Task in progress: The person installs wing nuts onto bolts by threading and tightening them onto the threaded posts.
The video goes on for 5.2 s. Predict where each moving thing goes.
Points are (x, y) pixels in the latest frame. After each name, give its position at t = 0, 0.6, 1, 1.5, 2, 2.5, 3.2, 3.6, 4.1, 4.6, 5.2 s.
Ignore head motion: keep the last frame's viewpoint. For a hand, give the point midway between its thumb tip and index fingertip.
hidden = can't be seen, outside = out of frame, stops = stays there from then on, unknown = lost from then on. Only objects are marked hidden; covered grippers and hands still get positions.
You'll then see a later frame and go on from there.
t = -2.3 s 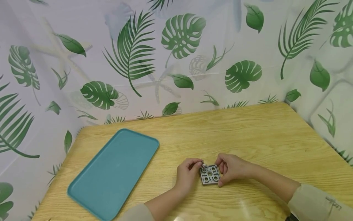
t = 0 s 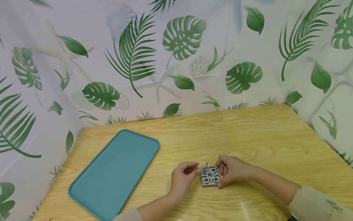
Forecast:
left hand: (203, 161) (208, 162) (206, 159) (209, 157) (208, 163) (209, 163) (207, 158) (206, 157) (208, 163) (208, 158) (209, 167)

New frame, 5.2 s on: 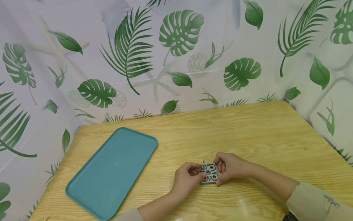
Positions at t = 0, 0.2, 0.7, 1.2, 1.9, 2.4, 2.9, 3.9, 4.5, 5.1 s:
left hand: (207, 165) (207, 161) (207, 155) (202, 156) (205, 158) (207, 156) (206, 160) (205, 150) (206, 159) (208, 156)

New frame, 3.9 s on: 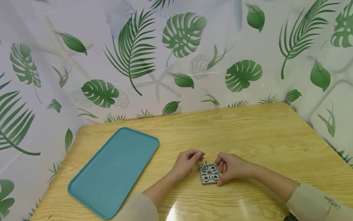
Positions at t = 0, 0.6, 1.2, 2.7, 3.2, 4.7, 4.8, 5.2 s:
left hand: (207, 151) (208, 159) (209, 156) (208, 156) (208, 161) (206, 161) (208, 163) (205, 159)

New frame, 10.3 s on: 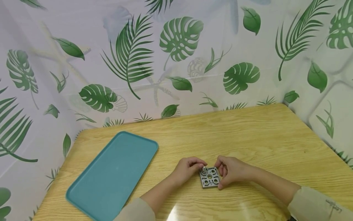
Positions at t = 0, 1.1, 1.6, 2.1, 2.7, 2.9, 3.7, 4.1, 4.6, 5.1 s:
left hand: (208, 160) (206, 161) (209, 161) (207, 167) (206, 161) (207, 161) (206, 167) (208, 167) (206, 161) (208, 161)

